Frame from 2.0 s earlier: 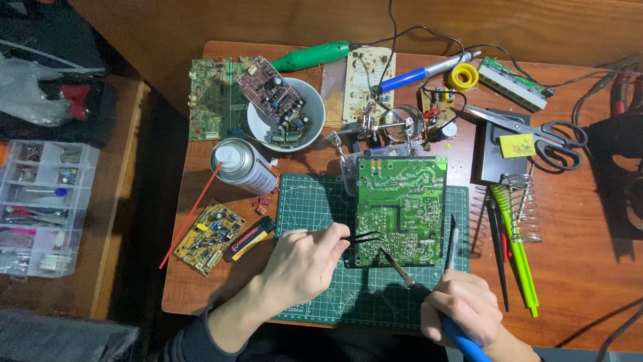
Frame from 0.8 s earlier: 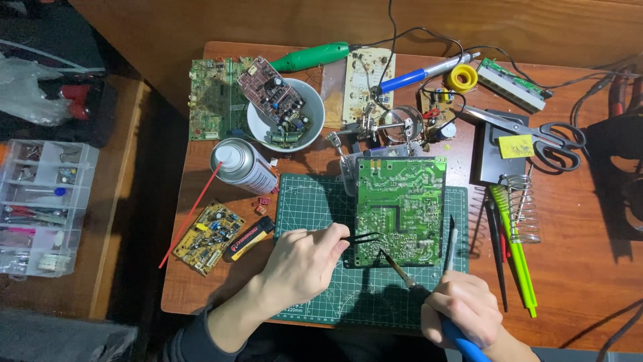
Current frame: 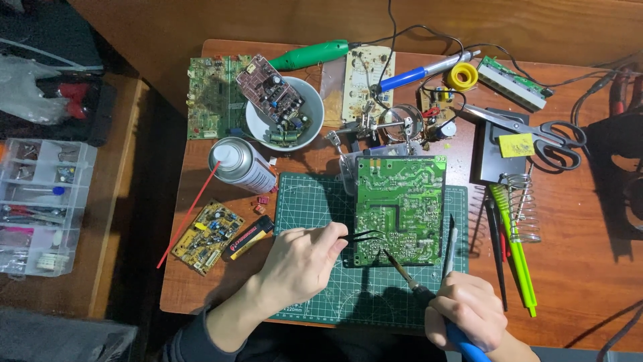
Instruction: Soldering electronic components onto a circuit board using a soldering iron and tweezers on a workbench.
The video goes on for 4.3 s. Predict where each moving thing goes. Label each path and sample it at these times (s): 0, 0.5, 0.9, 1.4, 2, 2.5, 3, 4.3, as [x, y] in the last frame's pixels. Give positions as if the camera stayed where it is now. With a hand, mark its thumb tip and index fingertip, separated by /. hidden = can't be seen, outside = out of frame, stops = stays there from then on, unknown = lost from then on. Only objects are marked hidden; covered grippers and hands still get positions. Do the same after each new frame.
right hand: [424, 315]/[431, 312] [439, 289]/[440, 303] [440, 289]/[441, 298] [439, 284]/[439, 293] [436, 289]/[437, 302] [436, 290]/[437, 303] [434, 289]/[436, 303] [432, 294]/[433, 307]

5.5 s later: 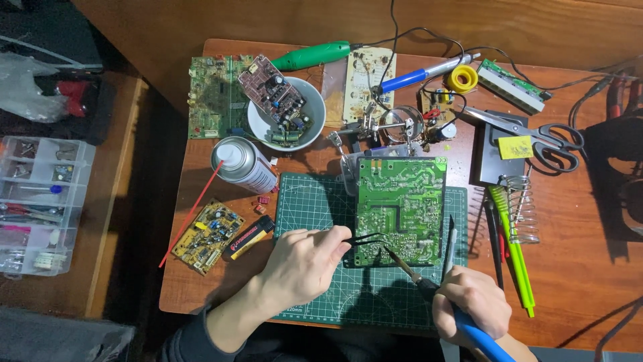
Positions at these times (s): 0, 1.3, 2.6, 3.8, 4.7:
blue-handled soldering iron: [445, 305] [448, 301] [447, 305] [451, 313] [473, 332]
right hand: [437, 290]/[438, 301] [442, 285]/[440, 294] [439, 291]/[439, 302] [445, 297]/[445, 312] [470, 328]/[468, 329]

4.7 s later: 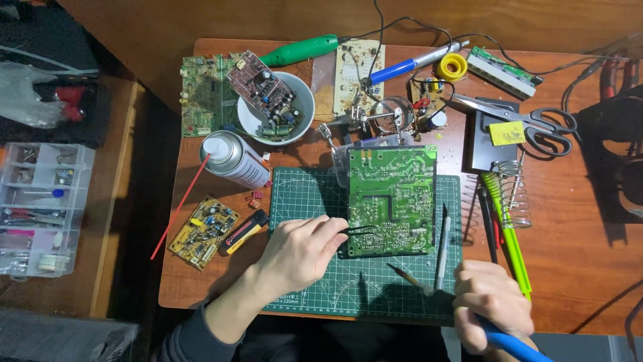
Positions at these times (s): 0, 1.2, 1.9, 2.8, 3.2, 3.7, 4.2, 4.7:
blue-handled soldering iron: [461, 314] [505, 312] [451, 308] [427, 315] [425, 314] [437, 300] [433, 298] [431, 297]
left hand: [345, 236]/[344, 229] [339, 231]/[335, 223] [346, 237]/[335, 233] [348, 238]/[334, 237] stops
right hand: [458, 309]/[458, 312] [512, 303]/[506, 306] [440, 294]/[438, 302] [416, 306]/[421, 314] [412, 298]/[418, 311] [431, 291]/[430, 299] [424, 287]/[425, 295] [421, 290]/[424, 296]

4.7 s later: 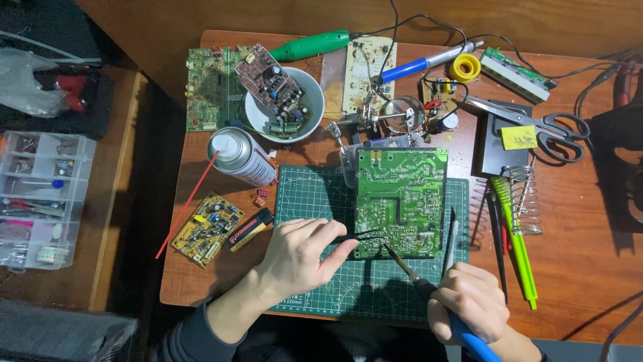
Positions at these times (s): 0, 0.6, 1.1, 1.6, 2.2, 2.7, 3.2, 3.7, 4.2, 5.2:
right hand: [432, 297]/[434, 302] [430, 292]/[431, 299] [432, 294]/[433, 300] [428, 306]/[430, 302] [438, 289]/[436, 301] [444, 291]/[441, 301] [441, 289]/[440, 302] stops

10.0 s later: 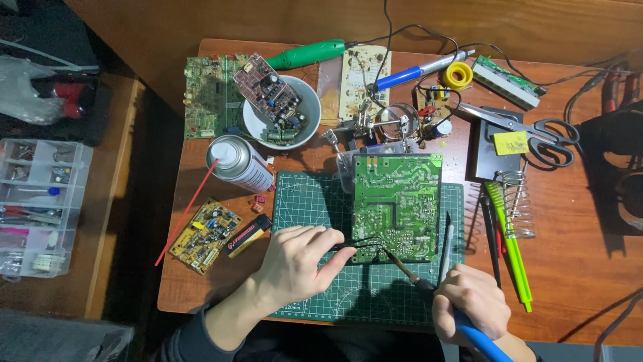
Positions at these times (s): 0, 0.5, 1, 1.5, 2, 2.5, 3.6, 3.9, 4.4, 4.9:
blue-handled soldering iron: [444, 305] [444, 302] [443, 306] [445, 306] [440, 305] [442, 306] [469, 300] [453, 298] [441, 300] [441, 301]
right hand: [439, 292]/[437, 303] [437, 289]/[435, 300] [439, 293]/[435, 305] [441, 293]/[437, 304] [434, 292]/[433, 304] [436, 294]/[435, 304] [452, 308]/[453, 284] [438, 284]/[441, 292] [429, 286]/[432, 298] [429, 286]/[430, 296]

